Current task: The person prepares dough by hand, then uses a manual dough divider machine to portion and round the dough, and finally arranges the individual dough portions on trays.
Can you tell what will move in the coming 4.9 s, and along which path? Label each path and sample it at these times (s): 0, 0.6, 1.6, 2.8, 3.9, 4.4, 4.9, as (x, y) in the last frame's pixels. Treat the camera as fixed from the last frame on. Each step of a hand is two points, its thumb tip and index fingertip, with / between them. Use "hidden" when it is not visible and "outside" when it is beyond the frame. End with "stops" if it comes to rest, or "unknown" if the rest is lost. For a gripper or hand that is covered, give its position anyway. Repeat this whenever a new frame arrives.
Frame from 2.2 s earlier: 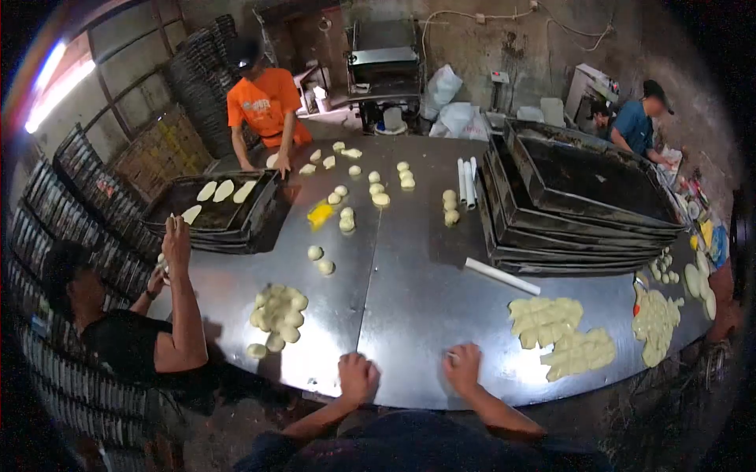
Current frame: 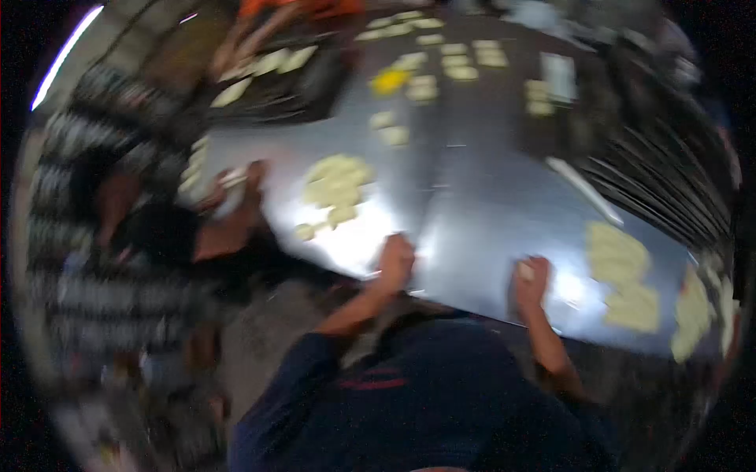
dough ball: (527, 271) (465, 194) hidden hidden hidden hidden hidden
dough ball: hidden (421, 269) (431, 133) stops
dough ball: hidden hidden (589, 268) (549, 233) (496, 252) (457, 109) (457, 109)
dough ball: hidden hidden (579, 256) (396, 218) (462, 278) (439, 164) (452, 152)
left hand: (413, 253)/(412, 253) (415, 272)/(424, 258) (594, 279)/(607, 259) (426, 222)/(420, 219) (470, 292)/(469, 284) (476, 181)/(467, 164) (592, 254)/(600, 240)
right hand: (514, 265)/(517, 258) (465, 205)/(470, 193) (614, 278)/(624, 256) (543, 240)/(548, 236) (506, 257)/(509, 244) (501, 231)/(506, 209) (601, 248)/(614, 233)

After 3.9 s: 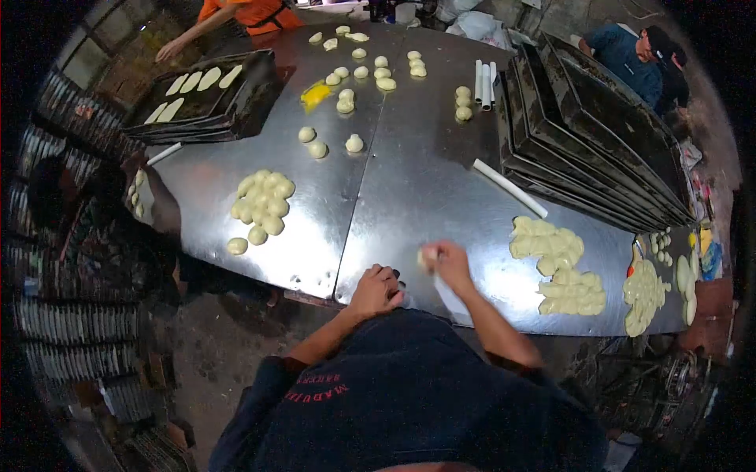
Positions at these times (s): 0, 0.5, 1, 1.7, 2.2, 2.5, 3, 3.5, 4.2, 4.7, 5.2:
dough ball: (426, 256) (382, 119) stops
dough ball: (391, 283) (361, 174) (374, 162) stops
dough ball: hidden hidden (513, 230) (456, 278) (434, 249) (449, 275) (425, 263) (421, 163) (408, 98) stops
dough ball: hidden hidden (499, 229) (379, 266) (388, 249) (361, 267) (392, 261) (381, 282) (402, 105) stops
dough ball: hidden hidden hidden hidden hidden hidden hidden hidden (486, 311) (512, 274) (486, 298)
dough ball: hidden hidden hidden hidden hidden hidden hidden hidden (480, 188) (480, 245) (351, 283)
left hand: (396, 295)/(394, 287) (390, 187)/(381, 171) (524, 250)/(532, 235) (397, 265)/(394, 255) (409, 253)/(405, 251) (385, 264)/(383, 259) (408, 265)/(406, 261) (388, 290)/(393, 278) (517, 203)/(518, 197) (500, 248)/(509, 238) (360, 267)/(352, 271)
right hand: (428, 259)/(431, 246) (420, 234)/(424, 212) (534, 243)/(547, 227) (461, 276)/(467, 268) (440, 251)/(446, 246) (452, 272)/(456, 267) (431, 268)/(434, 262) (424, 165)/(431, 140) (515, 305)/(516, 300) (533, 263)/(538, 252) (482, 296)/(488, 285)

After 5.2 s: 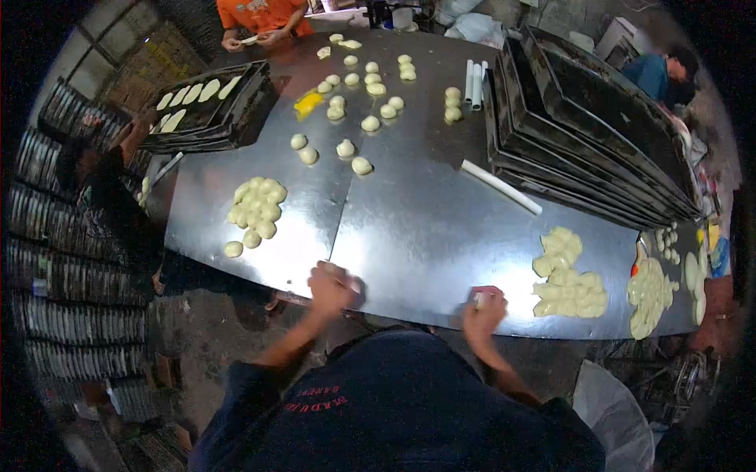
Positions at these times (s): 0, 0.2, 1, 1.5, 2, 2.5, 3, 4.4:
dough ball: (481, 301) (443, 243) (422, 254) (426, 108) (389, 112) stops
dough ball: (343, 286) (354, 243) (373, 251) (366, 287) (356, 163) (379, 142) stops
dough ball: hidden hidden hidden hidden hidden (536, 311) (429, 308) (456, 255)
dough ball: hidden hidden hidden hidden hidden (545, 289) (437, 281) (347, 253)
left hand: (346, 269)/(339, 272) (368, 249)/(363, 248) (380, 257)/(379, 251) (363, 296)/(368, 283) (396, 171)/(399, 153) (552, 301)/(569, 294) (450, 281)/(458, 277) (362, 257)/(360, 250)
right hand: (470, 298)/(476, 286) (437, 246)/(439, 238) (418, 254)/(422, 250) (411, 115)/(423, 97) (471, 275)/(477, 263) (544, 316)/(568, 301) (458, 317)/(463, 299) (441, 256)/(445, 251)

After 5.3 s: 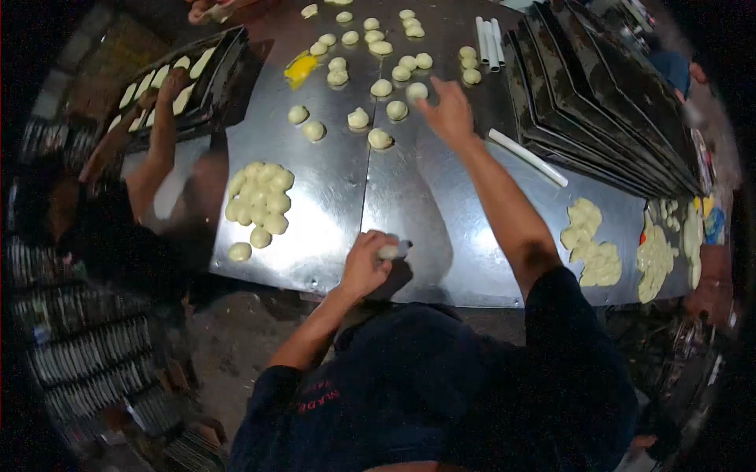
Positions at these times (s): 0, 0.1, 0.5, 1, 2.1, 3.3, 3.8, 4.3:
dough ball: (389, 251) (374, 205) (342, 98) stops
dough ball: hidden hidden hidden (594, 266) (504, 264) (480, 270) (466, 264) hidden
dough ball: hidden hidden hidden hidden (390, 256) (398, 276) (396, 276) (295, 200)
left hand: (384, 258)/(392, 240) (376, 213)/(374, 192) (366, 179)/(362, 165) (500, 249)/(501, 246) (423, 246)/(414, 247) (418, 276)/(417, 272) (403, 286)/(401, 270) (316, 194)/(302, 177)
right hand: (424, 101)/(434, 84) (418, 145)/(425, 131) (577, 278)/(578, 276) (589, 268)/(605, 268) (495, 263)/(500, 257) (471, 259)/(476, 257) (453, 268)/(453, 261) (356, 109)/(366, 94)

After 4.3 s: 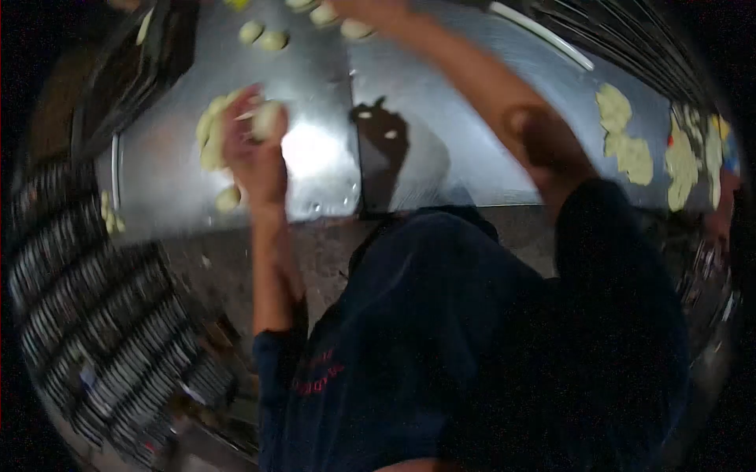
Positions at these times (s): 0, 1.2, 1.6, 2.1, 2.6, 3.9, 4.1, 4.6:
dough ball: (268, 120) (250, 29) stops
dough ball: hidden (585, 139) (537, 140) (505, 118) (559, 172) (502, 123) (510, 174) (477, 155)
dough ball: hidden hidden hidden hidden (383, 152) (411, 134) (415, 178) (400, 178)
lumpy dough piece: hidden (560, 111) (450, 126) (478, 70) stops
left hand: (280, 106)/(256, 91) (586, 115)/(583, 112) (333, 128)/(335, 128) (492, 69)/(474, 58) (412, 145)/(398, 149) (443, 144)/(443, 135) (447, 190)/(443, 178) (412, 201)/(408, 179)
right hand: outside (570, 146)/(604, 122) (544, 144)/(534, 133) (513, 119)/(499, 108) (568, 174)/(570, 171) (496, 125)/(502, 124) (497, 169)/(503, 168) (476, 163)/(477, 145)

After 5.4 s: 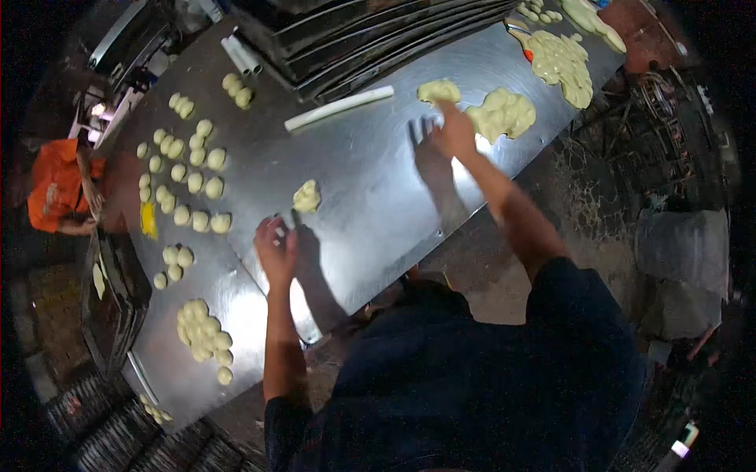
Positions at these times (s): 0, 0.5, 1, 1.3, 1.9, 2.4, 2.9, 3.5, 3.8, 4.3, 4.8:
lumpy dough piece: (307, 197) (304, 196) (306, 197) (306, 197) (306, 197) (306, 197) (306, 197) (316, 195) (332, 209) (316, 279) (296, 271)
dough piece: (438, 91) (353, 204) (413, 215) (401, 157) (379, 238) (353, 219) (140, 146) hidden hidden hidden hidden
dough ball: hidden hidden (307, 303) (278, 288) (332, 280) (319, 281) (201, 294) hidden hidden hidden hidden
dough piece: hidden hidden hidden hidden hidden hidden hidden (476, 116) (390, 204) (369, 222) (344, 215)
left hand: (288, 233)/(277, 220) (325, 178)/(332, 182) (317, 287)/(308, 288) (290, 273)/(283, 272) (333, 269)/(328, 264) (336, 285)/(328, 272) (207, 294)/(188, 289) (324, 206)/(315, 182) (336, 211)/(332, 199) (314, 266)/(307, 264) (298, 264)/(292, 263)
right hand: (429, 129)/(428, 102) (349, 205)/(333, 183) (404, 214)/(399, 206) (385, 165)/(385, 163) (365, 236)/(365, 230) (349, 229)/(348, 223) (154, 172)/(149, 140) (464, 143)/(454, 130) (394, 213)/(381, 202) (363, 223)/(353, 209) (344, 218)/(339, 211)

